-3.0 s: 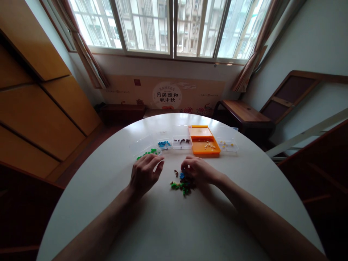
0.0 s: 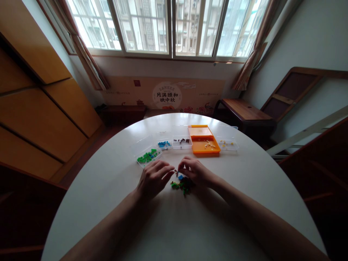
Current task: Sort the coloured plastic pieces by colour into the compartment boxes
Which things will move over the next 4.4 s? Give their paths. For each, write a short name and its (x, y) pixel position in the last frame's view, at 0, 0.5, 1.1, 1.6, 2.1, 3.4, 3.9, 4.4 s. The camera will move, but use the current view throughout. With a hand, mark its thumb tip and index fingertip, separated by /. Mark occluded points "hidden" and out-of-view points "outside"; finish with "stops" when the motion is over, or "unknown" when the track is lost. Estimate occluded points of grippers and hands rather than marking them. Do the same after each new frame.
left hand: (173, 172)/(174, 171) (172, 172)/(173, 173) (173, 173)/(175, 175) (141, 152)/(142, 150) (132, 152)/(132, 150) (128, 153)/(129, 152) (130, 154)/(132, 153) (153, 163)/(156, 162)
right hand: (180, 171)/(179, 173) (179, 171)/(180, 173) (177, 174)/(177, 175) (170, 149)/(169, 150) (148, 157)/(146, 157) (142, 154)/(139, 157) (151, 148)/(149, 150) (176, 153)/(173, 153)

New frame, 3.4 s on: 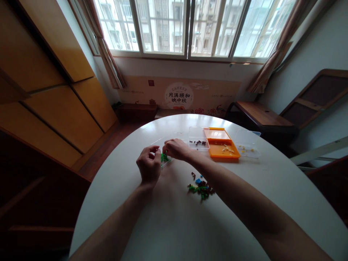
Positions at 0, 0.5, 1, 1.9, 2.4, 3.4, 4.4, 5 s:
small brown plastic piece: (192, 173) (192, 173) (192, 173) (192, 173) (192, 173) (195, 170) (204, 136) hidden
left hand: (158, 150)/(158, 149) (160, 150)/(161, 150) (182, 162)/(185, 161) (193, 172)/(196, 173) (193, 171)/(194, 174) (198, 169)/(198, 170) (197, 169)/(197, 169) (203, 176)/(204, 178)
right hand: (168, 152)/(164, 155) (177, 146)/(174, 148) (204, 154)/(200, 153) (205, 172)/(203, 174) (190, 137)/(188, 137) (204, 170)/(202, 172) (210, 136)/(208, 137) (214, 161)/(210, 159)

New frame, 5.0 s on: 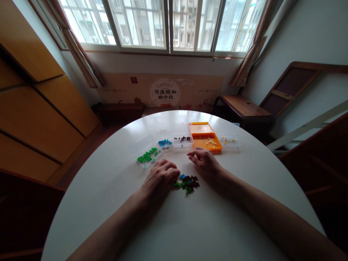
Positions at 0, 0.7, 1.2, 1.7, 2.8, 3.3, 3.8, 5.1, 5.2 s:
small brown plastic piece: (179, 174) (178, 168) (187, 131) hidden hidden hidden hidden hidden hidden
left hand: (178, 175)/(180, 176) (177, 170)/(178, 168) (172, 170)/(175, 170) (172, 178)/(174, 180) (179, 173)/(178, 175) (180, 173)/(176, 172) (178, 172)/(175, 173) (179, 176)/(182, 176) (178, 176)/(181, 176)
right hand: (190, 158)/(187, 157) (180, 171)/(178, 172) (188, 133)/(187, 134) (192, 152)/(189, 152) (182, 175)/(180, 176) (182, 173)/(181, 175) (191, 135)/(189, 135) (189, 172)/(188, 174) (188, 166)/(188, 167)

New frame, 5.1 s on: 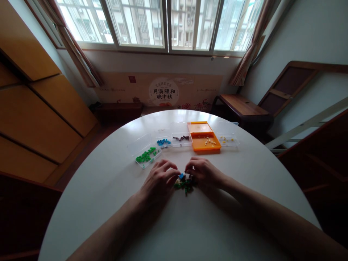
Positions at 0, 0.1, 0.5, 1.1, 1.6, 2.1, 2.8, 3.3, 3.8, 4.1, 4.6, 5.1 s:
small brown plastic piece: (185, 172) (185, 166) (186, 131) hidden hidden hidden hidden hidden hidden hidden hidden hidden
small brown plastic piece: hidden hidden hidden hidden hidden (182, 172) (185, 147) hidden hidden hidden hidden hidden
left hand: (177, 176)/(180, 176) (177, 176)/(180, 176) (176, 176)/(179, 176) (182, 180)/(188, 180) (179, 177)/(182, 178) (179, 167)/(177, 168) (177, 168)/(175, 170) (178, 182)/(184, 179) (180, 182)/(182, 182) (181, 177)/(181, 177) (179, 171)/(180, 173) (183, 170)/(181, 173)
right hand: (188, 172)/(186, 174) (187, 166)/(186, 167) (188, 133)/(186, 133) (193, 158)/(190, 156) (192, 162)/(189, 160) (184, 172)/(182, 170) (186, 148)/(186, 147) (191, 150)/(189, 149) (192, 163)/(190, 163) (189, 167)/(187, 167) (187, 172)/(184, 171) (183, 173)/(185, 175)

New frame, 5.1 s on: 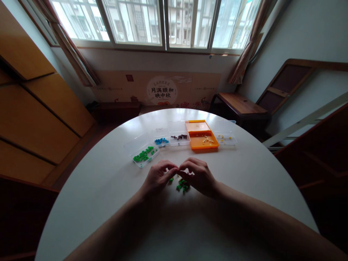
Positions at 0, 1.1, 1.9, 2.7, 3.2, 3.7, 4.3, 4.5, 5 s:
small brown plastic piece: hidden hidden hidden hidden hidden hidden (180, 173) (180, 173) (181, 137)
left hand: (179, 169)/(177, 172) (172, 173)/(178, 171) (177, 177)/(182, 175) (180, 177)/(182, 178) (180, 177)/(181, 178) (179, 178)/(182, 179) (178, 172)/(178, 175) (178, 172)/(174, 175) (175, 171)/(174, 172)
right hand: (179, 172)/(181, 174) (190, 141)/(188, 140) (193, 161)/(190, 160) (192, 164)/(188, 163) (191, 164)/(188, 163) (191, 164)/(188, 164) (182, 174)/(181, 175) (182, 174)/(180, 175) (183, 138)/(181, 138)

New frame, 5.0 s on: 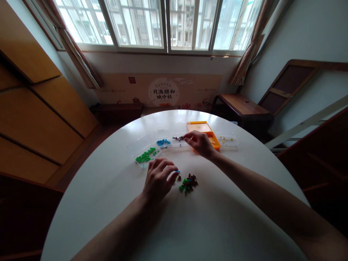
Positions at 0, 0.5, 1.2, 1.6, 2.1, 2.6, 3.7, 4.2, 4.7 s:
small brown plastic piece: hidden hidden hidden hidden (180, 170) (184, 148) hidden hidden hidden
left hand: (178, 171)/(177, 172) (177, 176)/(181, 176) (180, 173)/(181, 174) (179, 169)/(178, 169) (179, 170)/(178, 170) (176, 170)/(176, 169) (183, 184)/(190, 180) (179, 179)/(183, 179) (180, 176)/(183, 176)
right hand: (185, 139)/(183, 139) (191, 150)/(189, 150) (186, 163)/(184, 162) (183, 169)/(181, 167) (181, 171)/(182, 173) (185, 149)/(187, 149) (198, 188)/(196, 178) (192, 181)/(191, 178) (193, 177)/(191, 175)

